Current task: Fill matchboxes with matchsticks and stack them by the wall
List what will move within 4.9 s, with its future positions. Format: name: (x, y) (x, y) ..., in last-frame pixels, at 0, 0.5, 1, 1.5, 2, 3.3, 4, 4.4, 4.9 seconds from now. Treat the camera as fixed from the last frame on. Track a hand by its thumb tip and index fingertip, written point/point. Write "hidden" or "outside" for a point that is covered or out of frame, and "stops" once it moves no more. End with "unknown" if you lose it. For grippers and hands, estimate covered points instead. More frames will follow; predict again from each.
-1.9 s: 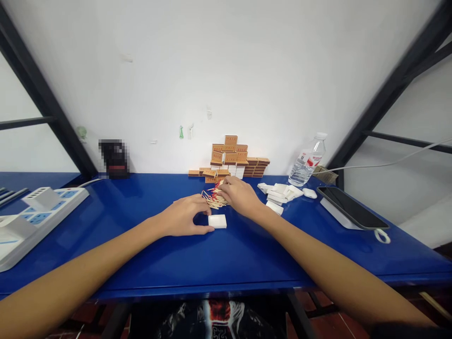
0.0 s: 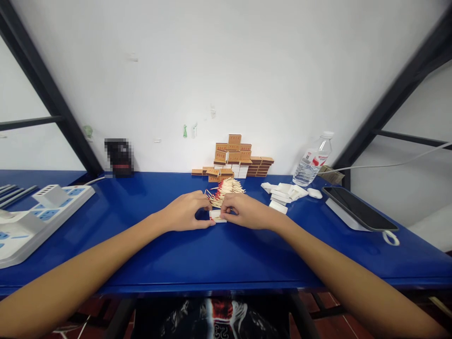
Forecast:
right hand: (223, 216)/(224, 218) (218, 219)/(218, 221) (219, 223)/(218, 226) (221, 226)/(219, 228) (220, 223)/(220, 223) (215, 207)/(218, 206) (222, 210)/(226, 209) (225, 211)/(229, 212) (224, 207)/(227, 211)

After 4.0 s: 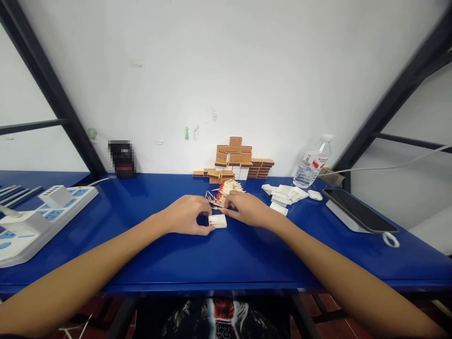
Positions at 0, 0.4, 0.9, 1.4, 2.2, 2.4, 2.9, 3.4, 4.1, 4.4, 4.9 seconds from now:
small bunch of red-tipped matchsticks: (220, 208) (221, 212) (221, 208) (218, 218) stops
right hand: (223, 211)/(227, 210) (226, 212)/(230, 213) (225, 208)/(228, 212) (221, 218)/(222, 218) (226, 221)/(229, 220) (226, 220)/(226, 220) (218, 220)/(216, 220) (218, 219)/(219, 219) (223, 212)/(226, 215) (233, 217)/(238, 218) (229, 212)/(230, 214)

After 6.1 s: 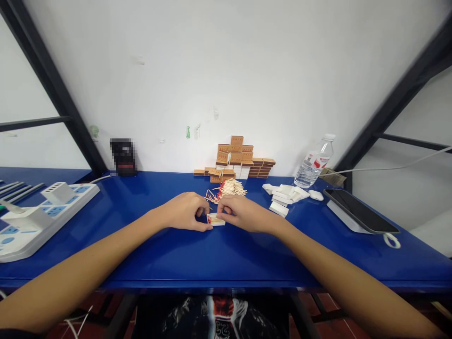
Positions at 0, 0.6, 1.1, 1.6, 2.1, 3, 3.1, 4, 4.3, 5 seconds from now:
small bunch of red-tipped matchsticks: hidden hidden hidden hidden hidden (229, 197) (226, 202) (219, 212) stops
right hand: (220, 215)/(222, 216) (217, 204)/(220, 206) (211, 207)/(217, 207) (219, 204)/(223, 207) (236, 191)/(239, 193) (235, 199)/(237, 200) (230, 203)/(234, 204) (224, 212)/(224, 215) stops

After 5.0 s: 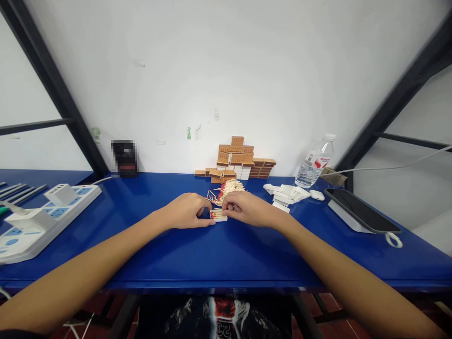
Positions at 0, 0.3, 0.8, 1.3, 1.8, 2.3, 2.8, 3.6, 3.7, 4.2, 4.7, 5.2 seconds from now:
red-tipped matchstick: hidden hidden hidden (234, 208) (240, 209) (230, 208) (220, 212) (220, 213) hidden hidden hidden hidden
right hand: (225, 212)/(226, 214) (224, 214)/(226, 216) (220, 214)/(223, 216) (235, 212)/(237, 211) (247, 208)/(247, 211) (236, 207)/(236, 208) (224, 212)/(224, 214) (226, 211)/(230, 214) (227, 209)/(231, 212) (224, 204)/(229, 207) (219, 209)/(220, 210) (221, 203)/(221, 205)

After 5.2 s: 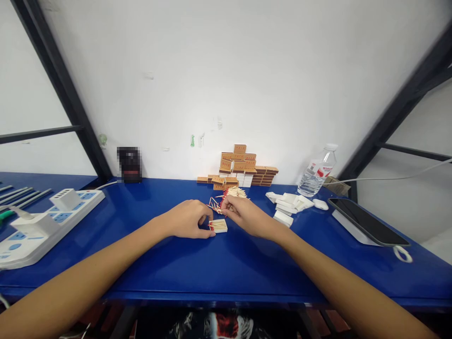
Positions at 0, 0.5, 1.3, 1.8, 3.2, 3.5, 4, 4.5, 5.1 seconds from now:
right hand: (224, 210)/(224, 213) (216, 213)/(219, 214) (217, 222)/(220, 224) (231, 213)/(225, 212) (228, 214)/(230, 216) (230, 210)/(232, 212) (226, 214)/(226, 212) (233, 207)/(236, 210) (227, 221)/(229, 220)

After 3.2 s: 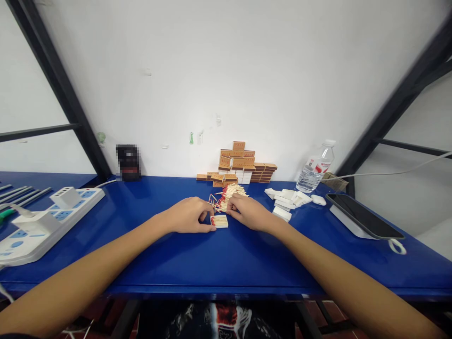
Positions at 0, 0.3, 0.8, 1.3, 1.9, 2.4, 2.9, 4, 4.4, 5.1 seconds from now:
small bunch of red-tipped matchsticks: hidden hidden (223, 210) (228, 204) (221, 216) (220, 217) (220, 220) (221, 223) (221, 224) (217, 223)
right hand: (228, 210)/(230, 212) (229, 206)/(232, 209) (225, 210)/(225, 209) (233, 204)/(236, 206) (227, 217)/(229, 216) (224, 217)/(228, 218) (218, 218)/(220, 218) stops

